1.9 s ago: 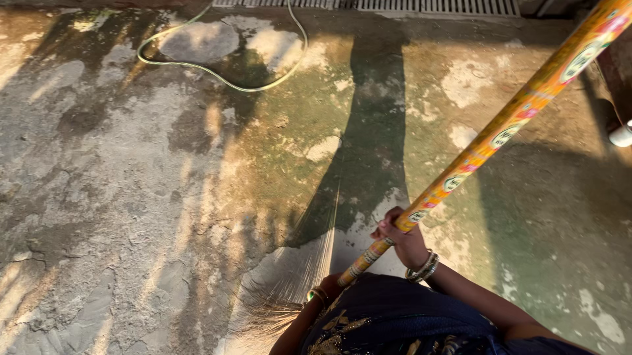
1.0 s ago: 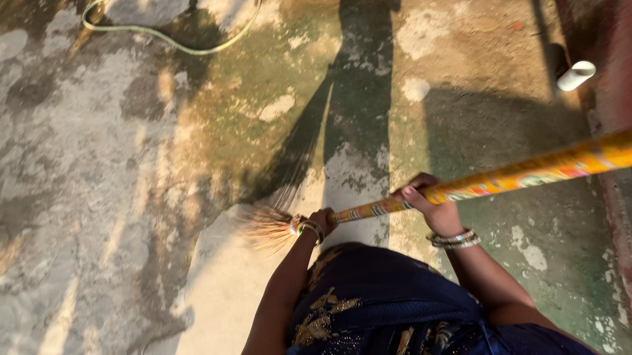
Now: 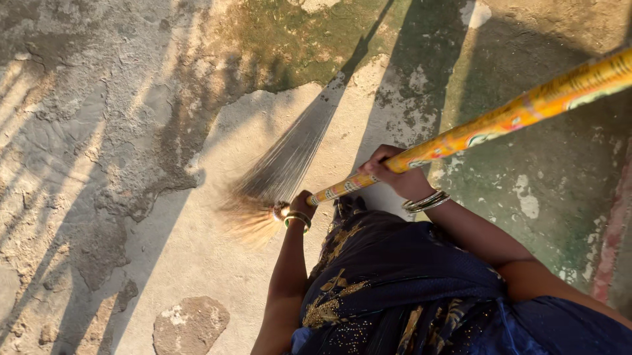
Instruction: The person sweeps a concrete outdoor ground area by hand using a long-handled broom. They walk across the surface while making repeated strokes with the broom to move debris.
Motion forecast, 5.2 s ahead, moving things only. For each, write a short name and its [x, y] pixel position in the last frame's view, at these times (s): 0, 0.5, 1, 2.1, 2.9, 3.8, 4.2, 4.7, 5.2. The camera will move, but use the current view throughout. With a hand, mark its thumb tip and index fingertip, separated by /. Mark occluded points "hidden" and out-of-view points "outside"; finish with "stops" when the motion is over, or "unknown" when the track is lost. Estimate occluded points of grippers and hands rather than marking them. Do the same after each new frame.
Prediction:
long yellow-handled straw broom: [336, 191] [396, 247] [509, 247] [393, 298] [340, 302] [267, 236] [206, 266] [215, 246] [179, 167]
left hand: [319, 199]/[313, 192] [359, 274]/[355, 260] [451, 235]/[452, 226] [354, 316]/[353, 303] [309, 347]/[305, 335] [215, 276]/[220, 273] [149, 302]/[163, 303] [150, 291]/[158, 292] [192, 178]/[190, 168]
right hand: [369, 167]/[373, 169] [447, 206]/[446, 208] outside [469, 267]/[469, 261] [368, 260]/[368, 258] [361, 209]/[362, 205] [253, 219]/[255, 218] [258, 202]/[261, 207] [196, 135]/[199, 137]

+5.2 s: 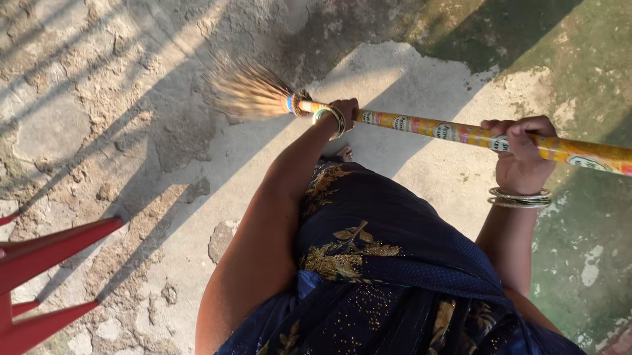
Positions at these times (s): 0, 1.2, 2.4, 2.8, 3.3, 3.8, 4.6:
long yellow-handled straw broom: [387, 120] [345, 14] outside outside outside outside outside
left hand: [352, 124]/[353, 112] [310, 39]/[313, 28] outside outside outside outside [274, 25]/[270, 15]
right hand: [517, 127]/[520, 132] outside outside outside outside outside outside

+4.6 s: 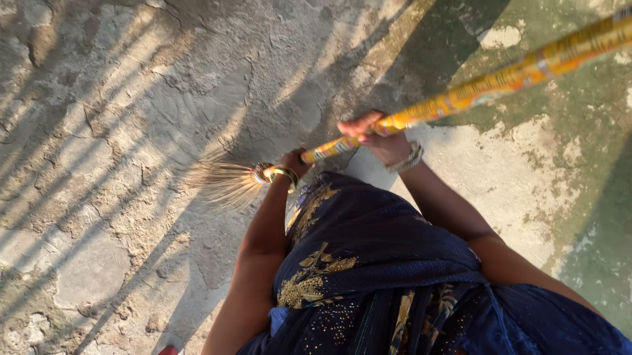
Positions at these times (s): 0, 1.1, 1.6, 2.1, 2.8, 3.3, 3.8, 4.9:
long yellow-handled straw broom: [326, 151] [319, 160] [319, 149] [285, 135] [220, 127] [146, 109] [142, 105] [82, 53]
left hand: [316, 164]/[309, 154] [307, 166]/[303, 160] [304, 156]/[304, 146] [268, 158]/[269, 153] [231, 159]/[225, 153] [159, 149]/[156, 140] [164, 132]/[163, 126] [120, 96]/[119, 88]
right hand: [358, 139]/[355, 128] [379, 144]/[374, 151] [377, 132]/[374, 134] [334, 67]/[334, 79] [206, 48]/[214, 57] [136, 24]/[143, 32] [117, 42]/[126, 49] outside

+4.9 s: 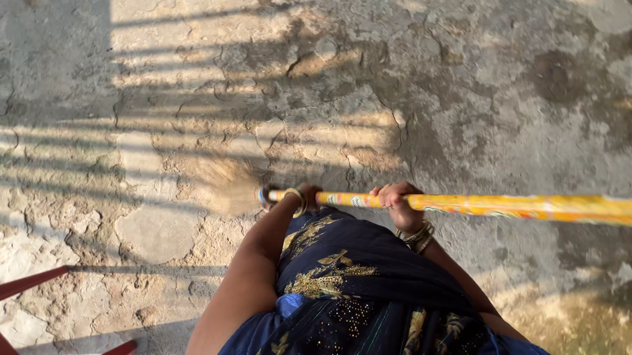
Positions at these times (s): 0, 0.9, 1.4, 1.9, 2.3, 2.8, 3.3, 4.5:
long yellow-handled straw broom: [341, 199] [241, 130] [214, 138] [222, 104] [221, 15] [224, 41] [178, 12] outside
left hand: [320, 209]/[324, 198] [244, 150]/[240, 144] [234, 153]/[229, 145] [230, 127]/[230, 116] [219, 61]/[222, 56] [216, 74]/[218, 72] [169, 51]/[170, 49] outside
right hand: [400, 199]/[395, 200] [266, 89]/[267, 97] [207, 112]/[209, 107] [229, 52]/[227, 56] outside outside outside outside

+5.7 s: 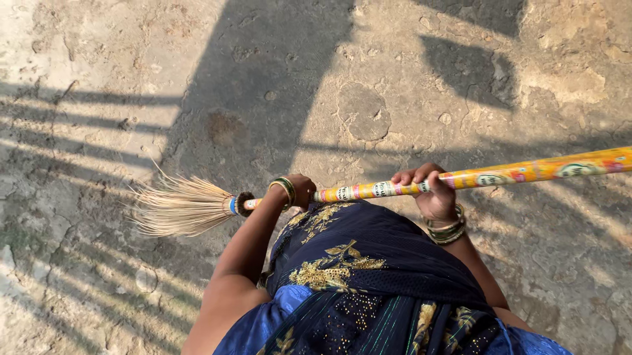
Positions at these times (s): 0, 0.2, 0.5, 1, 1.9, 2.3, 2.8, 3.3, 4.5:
long yellow-handled straw broom: [344, 193] [338, 174] [334, 163] [324, 129] [358, 92] [378, 104] [352, 54] [338, 54] outside
left hand: [303, 209]/[309, 200] [297, 188]/[304, 178] [322, 165]/[327, 159] [292, 144]/[295, 140] [338, 94]/[337, 93] [343, 95]/[342, 96] [333, 76]/[330, 74] [296, 51]/[287, 54] outside/[337, 1]
right hand: [434, 177]/[419, 181] [444, 165]/[422, 170] [382, 174]/[375, 171] [416, 94]/[400, 105] [430, 56]/[421, 68] [440, 106]/[427, 110] [394, 19]/[389, 28] [387, 46]/[375, 48] outside

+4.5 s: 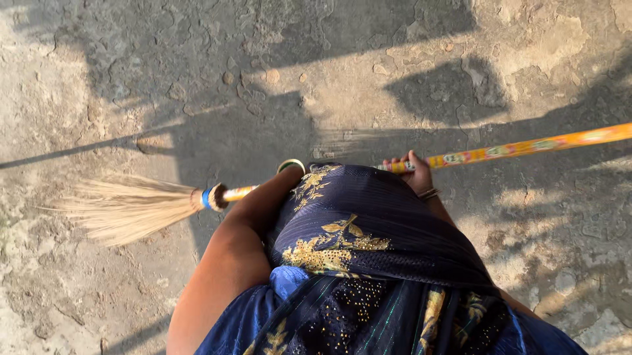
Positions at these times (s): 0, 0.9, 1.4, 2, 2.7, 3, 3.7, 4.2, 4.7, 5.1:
long yellow-handled straw broom: [380, 169] [346, 123] [288, 112] [367, 50] [441, 3] outside outside outside outside outside
left hand: [311, 178]/[312, 174] [313, 129]/[315, 126] [272, 108]/[273, 106] [310, 52]/[310, 54] [413, 0]/outside outside outside outside outside outside
right hand: [412, 151]/[405, 159] [397, 113]/[394, 114] [368, 106]/[360, 111] [387, 41]/[388, 40] outside/[477, 0] outside outside outside outside outside

